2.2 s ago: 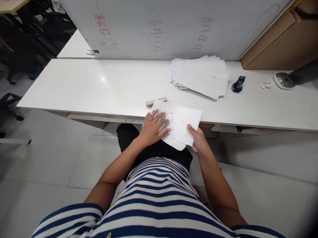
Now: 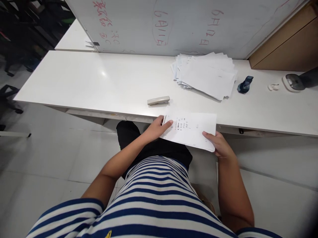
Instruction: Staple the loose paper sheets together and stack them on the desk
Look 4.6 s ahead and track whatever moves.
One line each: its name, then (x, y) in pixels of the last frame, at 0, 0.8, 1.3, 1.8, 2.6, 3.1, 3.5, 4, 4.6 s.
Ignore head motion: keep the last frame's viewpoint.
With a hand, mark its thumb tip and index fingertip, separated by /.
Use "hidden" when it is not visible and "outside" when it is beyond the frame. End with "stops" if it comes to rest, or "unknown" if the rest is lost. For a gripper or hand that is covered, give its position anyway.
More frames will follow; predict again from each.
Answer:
white paper bundle with printed text: (189, 129) (190, 120) (191, 121) (190, 120) (198, 123) (197, 122) (198, 119) (175, 93) (205, 74)
left hand: (173, 121)/(171, 118) (166, 94)/(165, 91) (166, 94)/(165, 91) (165, 95)/(166, 92) (164, 94)/(163, 91) (164, 94)/(163, 91) (165, 92)/(164, 93) (149, 90)/(153, 100) (156, 105)/(154, 99)
right hand: (202, 131)/(199, 129) (203, 123)/(202, 120) (204, 123)/(202, 121) (203, 123)/(202, 120) (212, 126)/(212, 124) (212, 126)/(211, 124) (212, 125)/(211, 122) (192, 97)/(193, 95) (214, 84)/(223, 82)

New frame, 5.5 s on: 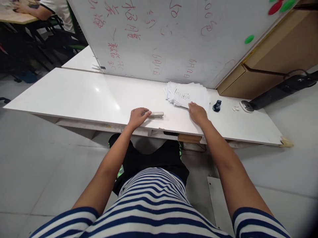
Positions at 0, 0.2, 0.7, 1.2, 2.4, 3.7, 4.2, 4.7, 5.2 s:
white paper bundle with printed text: (191, 96) (191, 96) (192, 94) (177, 126) (176, 119) (172, 128) (174, 128) (175, 128) (180, 136)
right hand: (190, 110)/(189, 103) (192, 109)/(189, 106) (205, 102)/(205, 97) (191, 141)/(185, 134) (183, 127)/(184, 124) (178, 138)/(175, 141) (178, 138)/(177, 143) (194, 134)/(180, 131) (190, 141)/(190, 139)

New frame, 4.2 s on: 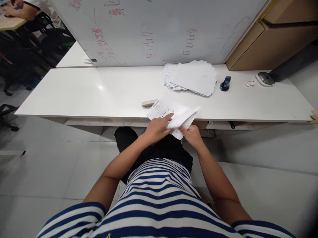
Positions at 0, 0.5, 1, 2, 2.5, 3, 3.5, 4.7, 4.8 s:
white paper bundle with printed text: (173, 115) (175, 115) (182, 123) (180, 126) (182, 124) (183, 122) stops
beige stapler: (150, 103) (150, 103) (158, 103) stops
left hand: (173, 130)/(174, 114) (176, 135)/(175, 120) (162, 100)/(161, 97) (161, 97)/(162, 96) (160, 97)/(163, 98) (161, 97)/(162, 99) stops
right hand: (178, 126)/(178, 131) (195, 119)/(181, 117) (193, 127)/(193, 125) (196, 126)/(193, 124) (198, 121)/(195, 119) (195, 124)/(195, 114) (198, 124)/(196, 119) (197, 128)/(196, 125) (196, 127)/(195, 124)

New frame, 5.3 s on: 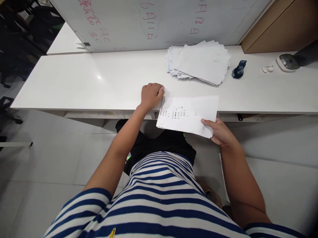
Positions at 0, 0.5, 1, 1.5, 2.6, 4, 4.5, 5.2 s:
white paper bundle with printed text: (188, 115) (186, 114) (186, 114) (187, 114) (188, 114) (139, 69) (120, 71) (120, 71)
beige stapler: (161, 94) (161, 94) (161, 94) (162, 93) (164, 93) (153, 95) stops
left hand: (161, 88)/(164, 91) (162, 89)/(164, 92) (162, 90)/(164, 92) (162, 90)/(164, 93) (163, 90)/(165, 92) (133, 92)/(128, 86) stops
right hand: (200, 119)/(199, 116) (198, 117)/(196, 114) (197, 117)/(196, 114) (198, 118)/(197, 114) (199, 118)/(198, 114) (150, 69)/(151, 65) (154, 57)/(159, 53) (211, 80)/(212, 81)

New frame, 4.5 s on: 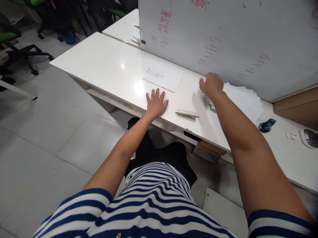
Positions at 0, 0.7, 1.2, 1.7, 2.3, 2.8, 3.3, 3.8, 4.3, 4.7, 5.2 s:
mostly blank white paper bundle: hidden (241, 102) (238, 105) (195, 129) (195, 139) (232, 134) (227, 130) (210, 138) (209, 139) (220, 138) (214, 141)
left hand: (168, 101)/(164, 92) (167, 100)/(163, 91) (167, 100)/(163, 91) (186, 121)/(186, 122) (187, 132)/(188, 131) (210, 129)/(208, 127) (200, 125)/(198, 121) (212, 156)/(216, 129) (201, 136)/(203, 131) (208, 127)/(206, 124) (212, 162)/(218, 150)
right hand: (201, 80)/(205, 78) (242, 123)/(240, 123) (253, 112)/(250, 109) (194, 147)/(191, 143) (213, 154)/(209, 145) (240, 143)/(240, 140) (224, 146)/(221, 142) (211, 151)/(208, 149) (219, 150)/(206, 149) (215, 163)/(209, 158) (213, 157)/(210, 156)

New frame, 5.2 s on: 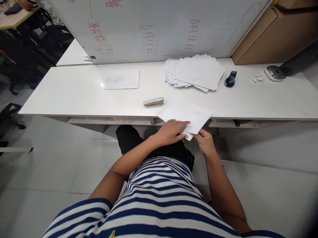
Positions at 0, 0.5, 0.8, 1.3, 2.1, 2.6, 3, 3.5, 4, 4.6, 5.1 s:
left hand: (188, 136)/(191, 123) (187, 132)/(188, 124) (174, 113)/(173, 107) (182, 131)/(183, 125) (159, 100)/(160, 95) (159, 100)/(160, 96) (159, 100)/(161, 96) (159, 101)/(162, 97) (160, 101)/(163, 96) (159, 101)/(163, 98) (160, 103)/(164, 100)
right hand: (190, 131)/(190, 131) (190, 130)/(190, 136) (191, 131)/(191, 137) (204, 127)/(194, 124) (194, 121)/(192, 119) (193, 125)/(195, 124) (197, 127)/(197, 124) stops

